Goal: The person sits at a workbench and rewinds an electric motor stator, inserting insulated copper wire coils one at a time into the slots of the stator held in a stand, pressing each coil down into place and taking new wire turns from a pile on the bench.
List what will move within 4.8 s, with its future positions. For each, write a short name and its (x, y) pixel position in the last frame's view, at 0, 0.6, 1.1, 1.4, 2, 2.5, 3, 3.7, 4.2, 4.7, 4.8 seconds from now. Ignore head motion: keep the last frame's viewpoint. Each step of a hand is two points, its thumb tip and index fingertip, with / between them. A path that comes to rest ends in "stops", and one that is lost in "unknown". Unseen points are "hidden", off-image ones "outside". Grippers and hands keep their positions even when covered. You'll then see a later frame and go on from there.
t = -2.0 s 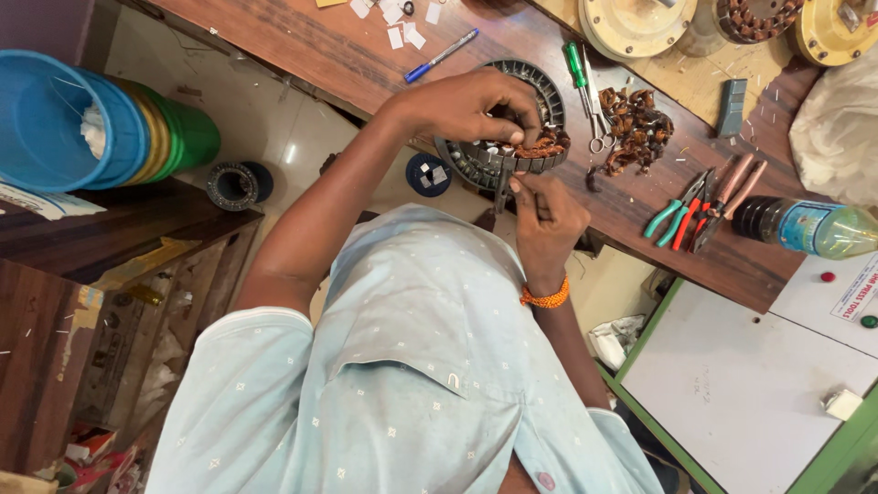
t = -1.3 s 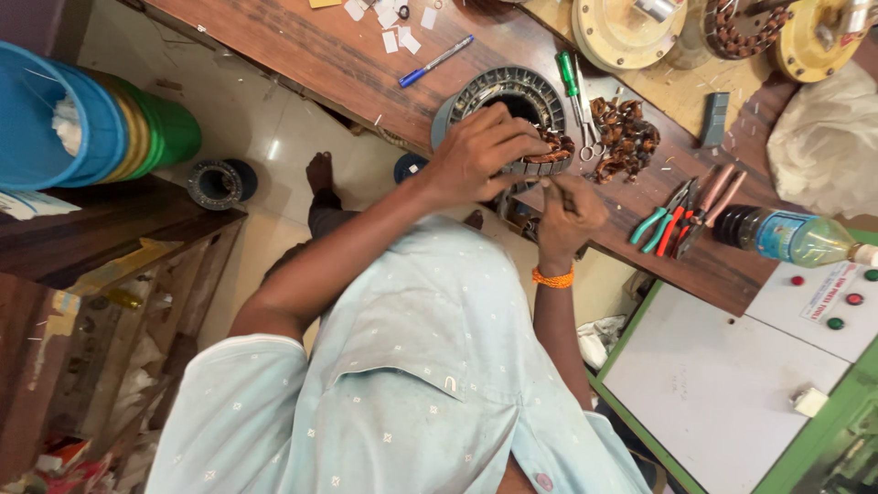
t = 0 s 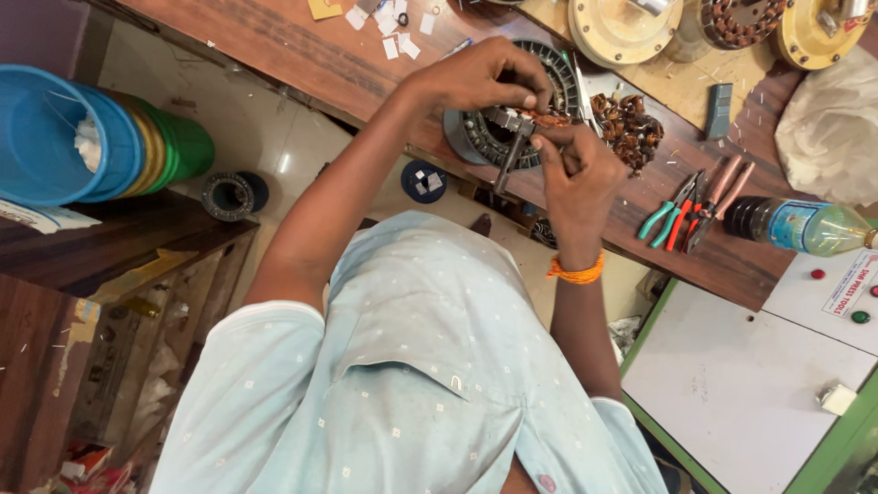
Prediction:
small copper-wound stator with shaft: (527, 123) (538, 142) (534, 138) (535, 140) (531, 133) (528, 144) (534, 150) (537, 144) (526, 152) stops
thin copper wire strand: (535, 132) (555, 168) (564, 135) (561, 145) (549, 96) (517, 160) (558, 181) (552, 103) (510, 173) (521, 201) (550, 193)
left hand: (531, 105)/(539, 102) (542, 166)/(548, 121) (539, 157)/(548, 117) (541, 155)/(541, 117) (546, 114)/(544, 105) (516, 133)/(523, 129) (526, 175)/(538, 140) (544, 129)/(547, 105) (518, 144)/(522, 137) (515, 177)/(528, 144) (513, 175)/(525, 142)
right hand: (538, 139)/(550, 138) (559, 170)/(564, 171) (568, 135)/(580, 136) (565, 142)/(578, 145) (552, 92)/(573, 97) (517, 166)/(525, 171) (560, 186)/(567, 183) (554, 103)/(571, 103) (510, 179)/(520, 181) (526, 203)/(531, 201) (550, 192)/(557, 191)

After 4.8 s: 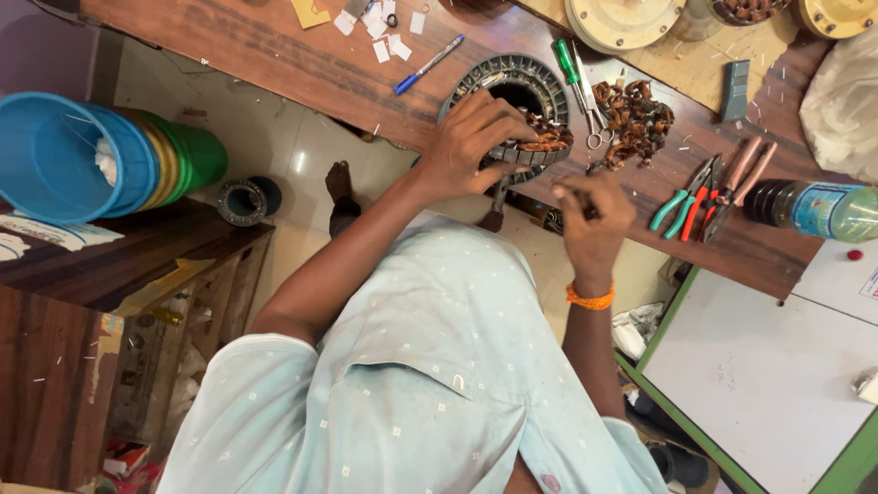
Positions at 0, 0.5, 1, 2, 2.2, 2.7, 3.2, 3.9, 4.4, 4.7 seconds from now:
thin copper wire strand: (556, 184) (552, 130) (541, 109) (516, 173) (538, 184) (547, 147) (538, 104) (505, 178) (552, 163) (553, 127)
left hand: (516, 167)/(526, 134) (517, 162)/(526, 129) (521, 165)/(527, 131) (522, 162)/(532, 133) (525, 175)/(541, 133) (527, 169)/(537, 135) (539, 139)/(527, 111) (519, 151)/(520, 130) (523, 169)/(531, 136) (535, 164)/(534, 131)
right hand: (555, 183)/(562, 181) (554, 131)/(561, 129) (545, 105)/(555, 105) (519, 178)/(523, 182) (538, 183)/(546, 184) (543, 143)/(561, 146) (537, 100)/(555, 98) (505, 178)/(515, 182) (561, 162)/(567, 162) (559, 125)/(567, 118)

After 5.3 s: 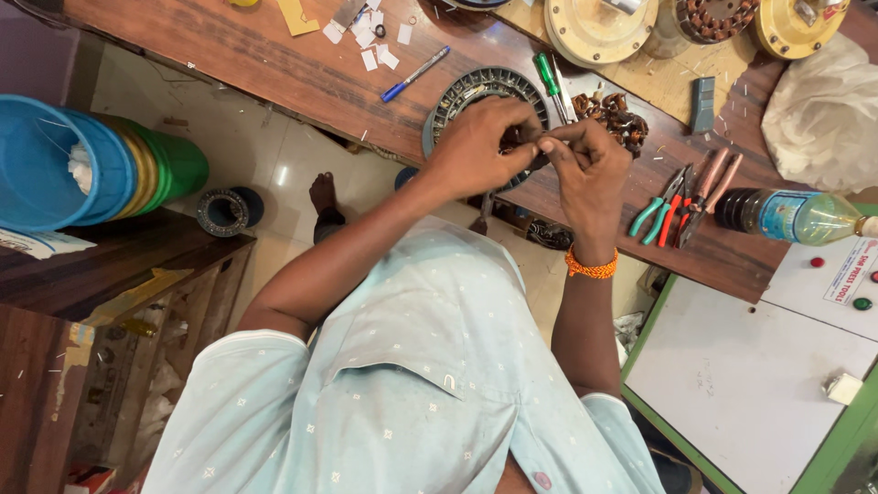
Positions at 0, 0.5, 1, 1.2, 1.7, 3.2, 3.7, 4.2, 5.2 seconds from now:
thin copper wire strand: (542, 139) (546, 163) (515, 202) (523, 202) (528, 173) (539, 147) (539, 131) (536, 102) (509, 178)
left hand: (535, 149)/(525, 139) (528, 157)/(525, 142) (518, 170)/(521, 153) (523, 162)/(526, 147) (512, 136)/(511, 129) (512, 166)/(520, 137) (512, 157)/(520, 132) (531, 120)/(526, 105) (504, 171)/(506, 130)
right hand: (543, 137)/(548, 141) (550, 162)/(552, 164) (517, 199)/(520, 206) (524, 201)/(525, 207) (533, 173)/(529, 179) (543, 149)/(545, 153) (542, 133)/(549, 132) (535, 103)/(548, 104) (503, 176)/(517, 187)

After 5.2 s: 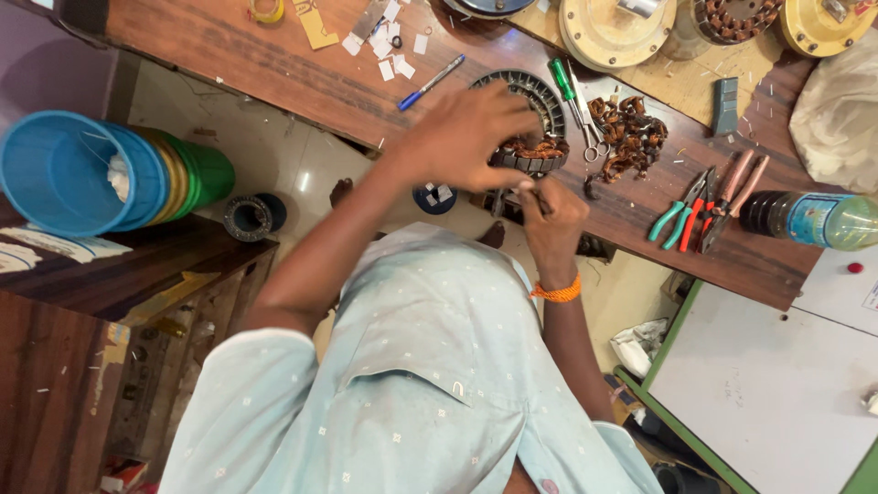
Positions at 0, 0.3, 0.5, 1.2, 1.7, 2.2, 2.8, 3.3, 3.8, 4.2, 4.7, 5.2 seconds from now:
thin copper wire strand: (524, 184) (552, 194) (543, 157) (545, 117) (502, 176) (553, 159) (542, 119) (511, 167) (521, 193) (536, 164) (546, 111) (513, 163)
left hand: (519, 178)/(521, 137) (528, 177)/(531, 143) (521, 174)/(527, 144) (534, 135)/(536, 126) (516, 157)/(524, 140) (525, 172)/(530, 142) (541, 137)/(538, 116) (510, 153)/(518, 144) (512, 190)/(518, 147) (518, 176)/(523, 147) (546, 133)/(532, 115) (515, 135)/(516, 131)
right hand: (518, 182)/(532, 193) (557, 198)/(560, 191) (548, 154)/(553, 154) (543, 121)/(559, 122) (505, 178)/(512, 181) (557, 159)/(564, 159) (547, 120)/(560, 118) (513, 168)/(526, 166) (522, 189)/(526, 190) (540, 163)/(550, 164) (552, 110)/(560, 112) (516, 168)/(525, 168)

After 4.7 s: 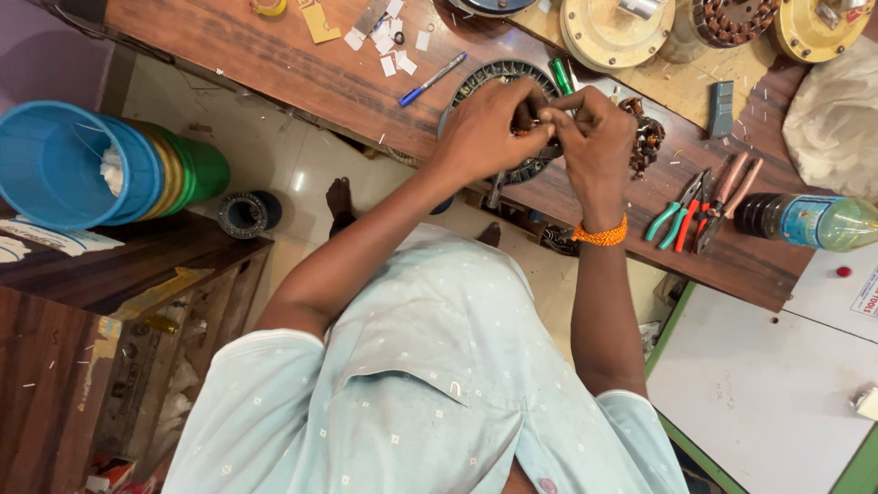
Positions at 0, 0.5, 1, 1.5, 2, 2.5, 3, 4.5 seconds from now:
small copper-wound stator with shaft: (524, 145) (522, 143) (525, 157) (525, 155) (522, 152) (516, 154) (516, 164) (510, 140)
thin copper wire strand: (545, 111) (512, 163) (534, 190) (551, 151) (535, 120) (509, 168) (514, 194) (538, 136)
left hand: (545, 133)/(531, 115) (513, 135)/(515, 131) (528, 179)/(529, 130) (523, 172)/(531, 137) (541, 152)/(519, 126) (505, 151)/(511, 144) (511, 190)/(520, 147) (509, 153)/(517, 128)
right hand: (551, 110)/(559, 113) (515, 167)/(524, 168) (536, 188)/(539, 189) (548, 145)/(561, 152) (537, 112)/(550, 111) (509, 169)/(524, 167) (515, 191)/(521, 195) (541, 138)/(546, 143)

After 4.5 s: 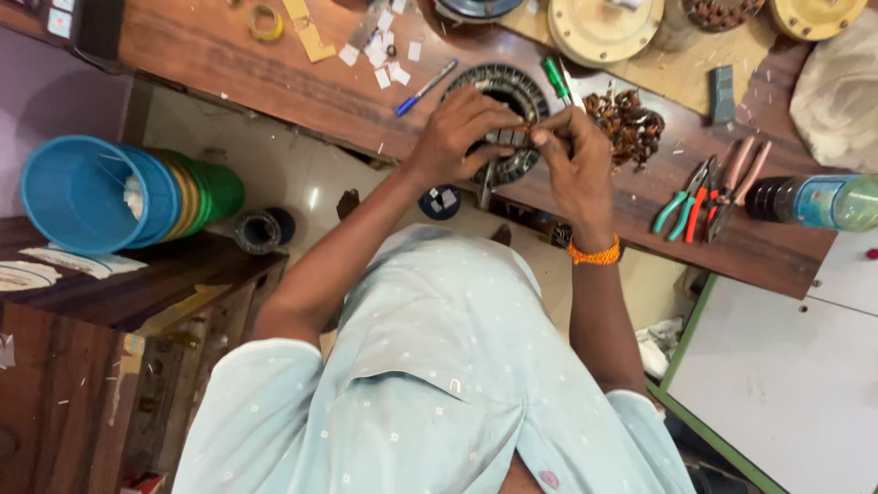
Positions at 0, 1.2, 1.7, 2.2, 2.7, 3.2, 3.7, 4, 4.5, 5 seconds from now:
thin copper wire strand: (535, 132) (499, 150) (517, 184) (539, 132) (542, 115) (507, 175) (545, 162) (539, 129) (534, 124) (498, 179)
left hand: (508, 151)/(514, 125) (507, 129)/(514, 122) (511, 164)/(504, 126) (513, 162)/(506, 132) (528, 127)/(526, 121) (504, 168)/(512, 132) (509, 168)/(509, 136) (512, 167)/(514, 133) (527, 134)/(525, 125) (503, 160)/(505, 138)
right hand: (538, 133)/(544, 138) (501, 152)/(513, 153) (520, 181)/(521, 177) (542, 127)/(549, 129) (540, 117)/(553, 120) (500, 172)/(513, 182) (551, 165)/(554, 162) (543, 127)/(549, 125) (532, 126)/(544, 128) (501, 178)/(507, 181)

